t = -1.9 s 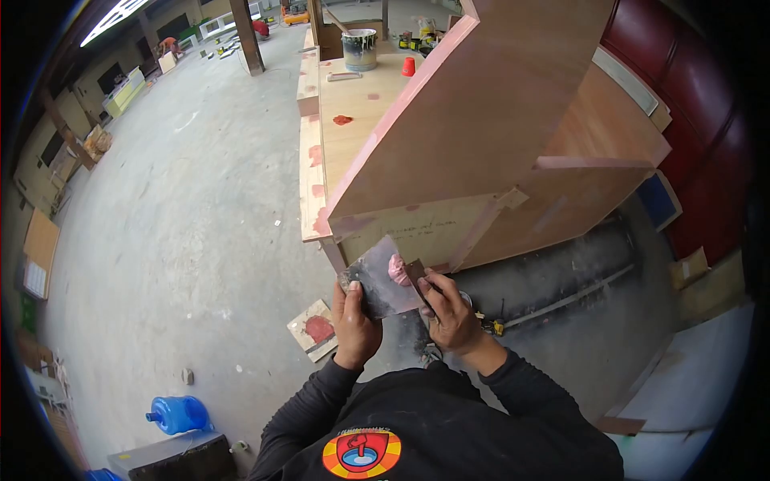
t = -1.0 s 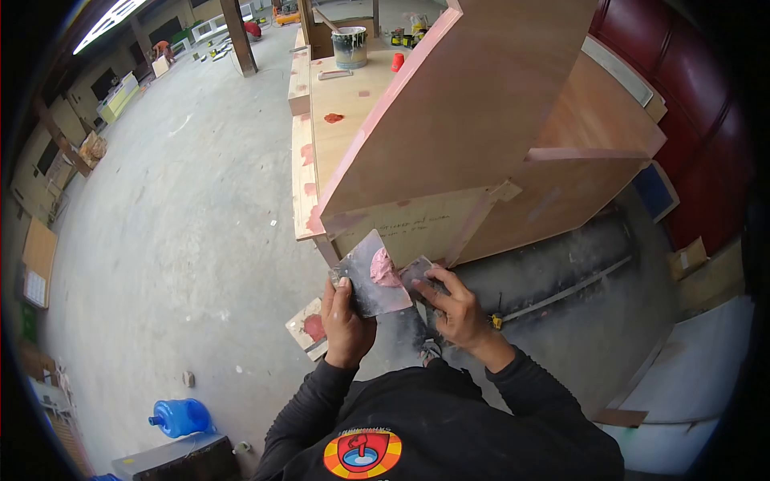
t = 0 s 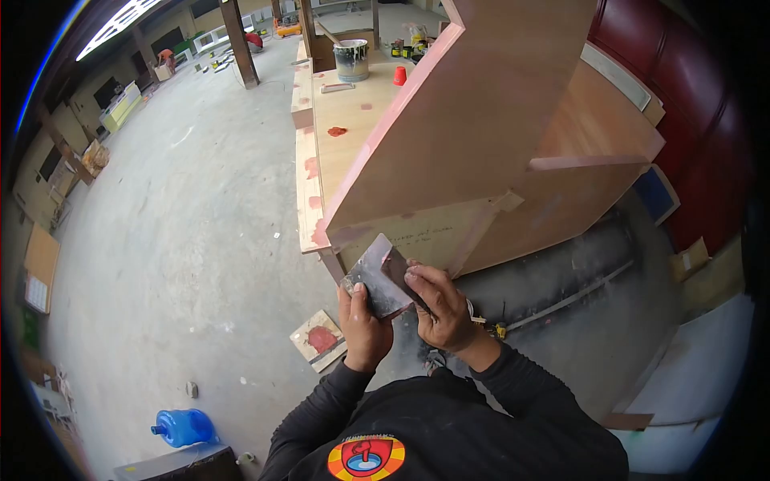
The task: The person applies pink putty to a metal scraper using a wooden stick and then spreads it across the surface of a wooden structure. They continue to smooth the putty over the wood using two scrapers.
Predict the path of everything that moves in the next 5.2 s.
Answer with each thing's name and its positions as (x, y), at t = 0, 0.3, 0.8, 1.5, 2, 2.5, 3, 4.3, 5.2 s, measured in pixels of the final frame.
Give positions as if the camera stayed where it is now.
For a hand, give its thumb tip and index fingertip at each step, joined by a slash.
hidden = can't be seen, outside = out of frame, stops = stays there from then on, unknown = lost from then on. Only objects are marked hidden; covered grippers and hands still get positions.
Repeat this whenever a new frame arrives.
metal scraper with pink putty blob: (377, 279) (375, 277) (313, 299) (325, 298) (407, 210) (330, 182) (288, 222) (314, 224) (320, 224)
metal scraper with thin pink smear: (402, 277) (409, 279) (382, 267) (373, 331) (472, 217) (452, 169) (448, 159) (460, 145) (488, 150)
left hand: (360, 285)/(367, 269) (353, 287)/(353, 270) (298, 312)/(298, 300) (307, 309)/(306, 295) (387, 217)/(387, 206) (306, 183)/(304, 175) (266, 218)/(269, 213) (293, 219)/(299, 214) (297, 220)/(305, 213)
right hand: (414, 298)/(409, 273) (417, 295)/(413, 270) (401, 283)/(393, 259) (383, 350)/(369, 332) (478, 248)/(460, 226) (455, 198)/(446, 165) (445, 175)/(451, 146) (454, 159)/(468, 132) (481, 165)/(492, 141)

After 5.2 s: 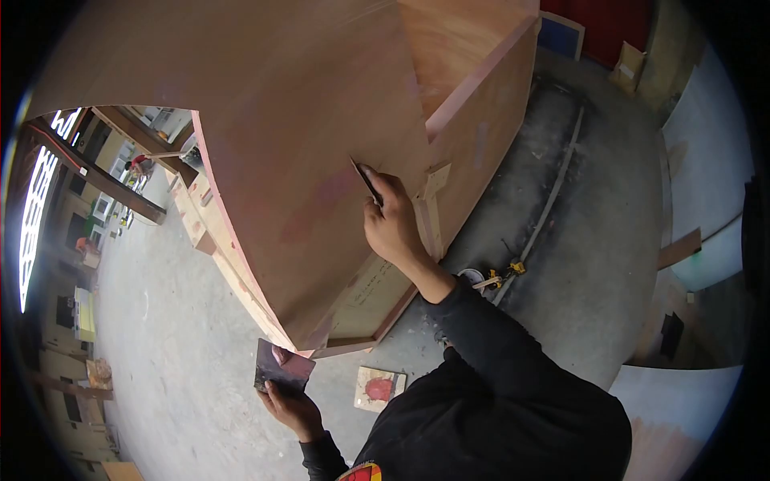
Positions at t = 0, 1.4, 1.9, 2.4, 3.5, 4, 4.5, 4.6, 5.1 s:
metal scraper with pink putty blob: (283, 368) (293, 363) (293, 360) (294, 360) (297, 359) (294, 359) (330, 285) (338, 274) (308, 259)
metal scraper with thin pink smear: (367, 182) (325, 207) (369, 153) (361, 161) (392, 117) (412, 104) (383, 213) (366, 244) (387, 223)
left hand: (263, 384)/(265, 368) (272, 377)/(271, 363) (273, 373)/(271, 360) (275, 373)/(271, 357) (275, 373)/(272, 355) (275, 373)/(270, 356) (306, 298)/(314, 278) (314, 285)/(323, 265) (294, 283)/(287, 270)
right hand: (372, 204)/(362, 168) (337, 232)/(322, 189) (379, 187)/(354, 158) (369, 177)/(362, 142) (407, 147)/(378, 116) (416, 120)/(407, 87) (393, 230)/(365, 196) (389, 279)/(358, 241) (417, 245)/(382, 229)

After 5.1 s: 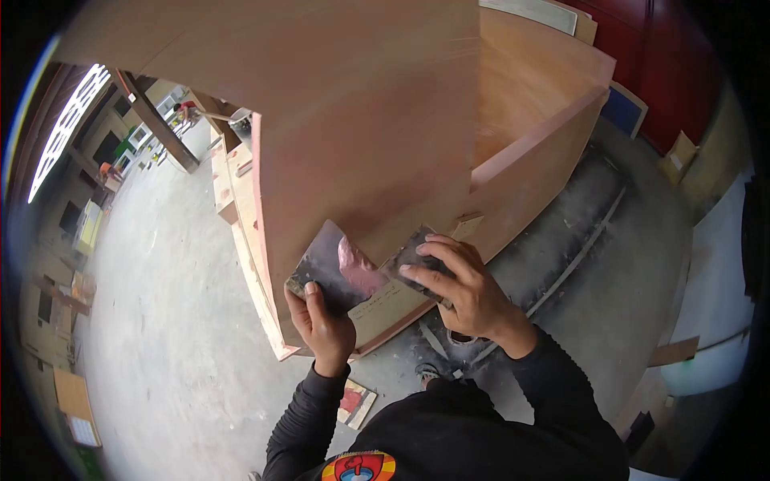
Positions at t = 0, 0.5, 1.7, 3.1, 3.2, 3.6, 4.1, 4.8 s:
metal scraper with pink putty blob: (336, 269) (265, 289) (291, 342) stops
metal scraper with thin pink smear: (416, 262) (417, 178) (438, 156) (423, 132) (452, 130) (479, 105) (490, 112) (434, 137)
left hand: (317, 286)/(314, 273) (242, 314)/(236, 297) (265, 353)/(271, 340) (267, 353)/(271, 340) (267, 352)/(271, 338) (268, 352)/(269, 336) stops
right hand: (435, 288)/(411, 267) (429, 194)/(414, 163) (448, 178)/(433, 141) (423, 152)/(430, 114) (454, 148)/(457, 111) (478, 125)/(485, 94) (488, 128)/(489, 99) (443, 156)/(448, 110)

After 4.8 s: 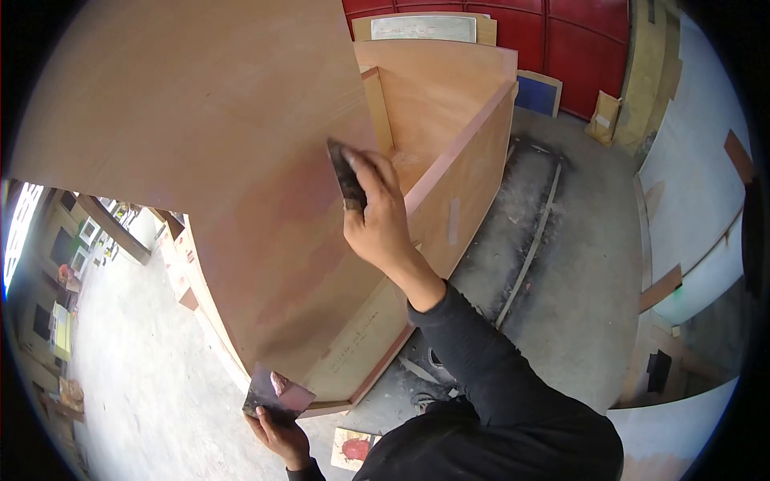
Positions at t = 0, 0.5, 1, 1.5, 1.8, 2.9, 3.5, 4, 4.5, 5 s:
metal scraper with pink putty blob: (278, 396) (276, 399) (269, 406) (263, 412) (263, 409) (262, 418) (260, 421) stops
metal scraper with thin pink smear: (345, 176) (388, 154) (294, 195) (284, 214) (358, 161) (299, 227) (269, 272) (320, 239) (241, 261) (359, 152)
left hand: (255, 410)/(251, 395) (253, 413)/(254, 400) (248, 419)/(249, 408) (242, 425)/(242, 410) (243, 422)/(244, 409) (243, 429)/(245, 418) (242, 432)/(244, 421) stops
right hand: (358, 190)/(351, 149) (383, 165)/(385, 148) (300, 213)/(301, 176) (298, 231)/(285, 191) (358, 178)/(356, 154) (300, 244)/(292, 207) (282, 285)/(262, 252) (319, 253)/(313, 223) (257, 276)/(242, 244) (367, 170)/(358, 142)

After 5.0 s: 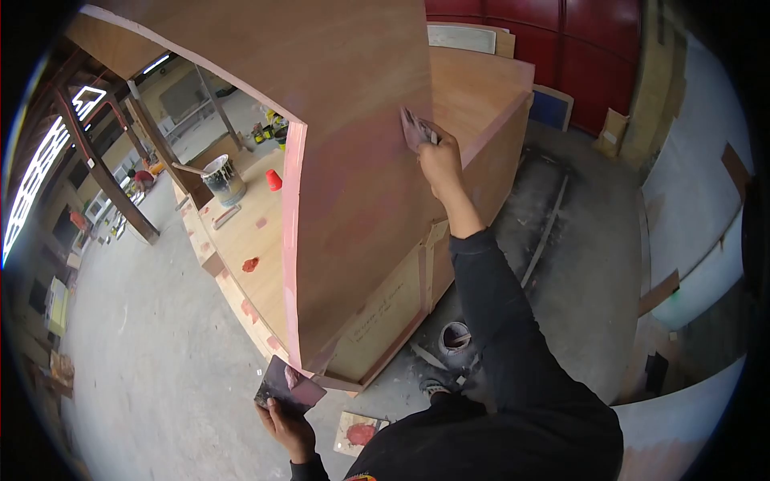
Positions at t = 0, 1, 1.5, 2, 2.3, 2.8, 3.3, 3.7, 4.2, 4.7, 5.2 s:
metal scraper with pink putty blob: (289, 388) (312, 344) (300, 360) (309, 358) (318, 347) (332, 330) (367, 290) (331, 317) (251, 337) (292, 375) (303, 342)
metal scraper with thin pink smear: (416, 130) (344, 362) (442, 138) (372, 217) (441, 153) (401, 233) (413, 306) (386, 298) (392, 196) (397, 94) (365, 120)
left hand: (266, 399)/(269, 386) (306, 356)/(313, 337) (274, 373)/(277, 349) (284, 369)/(286, 346) (293, 359)/(290, 332) (312, 340)/(318, 320) (343, 304)/(342, 290) (311, 331)/(311, 316) (229, 361)/(223, 349) (271, 384)/(272, 373) (281, 353)/(283, 343)
right hand: (423, 145)/(415, 123) (352, 387)/(334, 362) (442, 147)/(440, 135) (383, 224)/(373, 198) (444, 165)/(441, 141) (408, 251)/(397, 222) (434, 314)/(407, 296) (416, 315)/(379, 305) (402, 214)/(390, 196) (398, 106)/(395, 88) (379, 137)/(368, 105)

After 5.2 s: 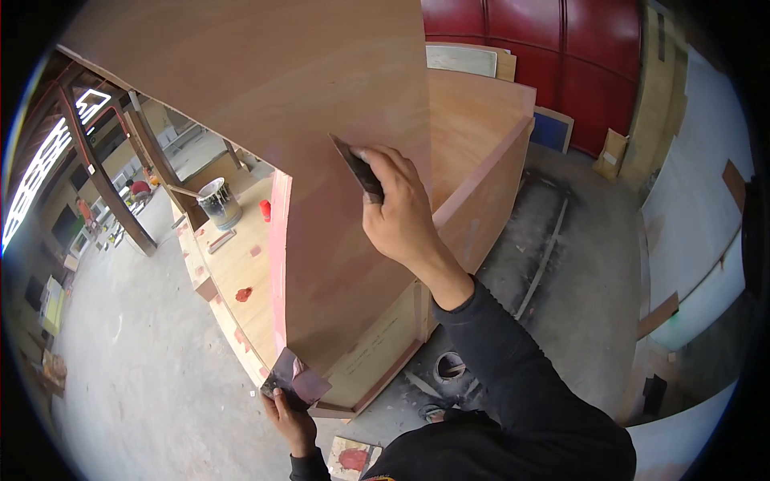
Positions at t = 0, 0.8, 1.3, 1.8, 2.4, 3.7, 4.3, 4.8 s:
metal scraper with pink putty blob: (295, 380) (293, 398) (327, 337) (314, 335) (299, 321) (276, 392) (287, 378) (297, 380)
metal scraper with thin pink smear: (357, 168) (374, 139) (354, 334) (430, 189) (371, 264) (433, 123) (436, 120) (412, 156)
left hand: (273, 390)/(275, 380) (274, 404)/(273, 391) (309, 343)/(320, 330) (283, 351)/(282, 325) (280, 336)/(275, 319) (256, 405)/(251, 392) (262, 390)/(260, 376) (273, 392)/(273, 380)
right hand: (371, 186)/(360, 152) (375, 155)/(373, 134) (371, 344)/(338, 324) (428, 205)/(423, 181) (390, 267)/(365, 247) (433, 138)/(433, 119) (440, 137)/(436, 116) (407, 172)/(405, 138)

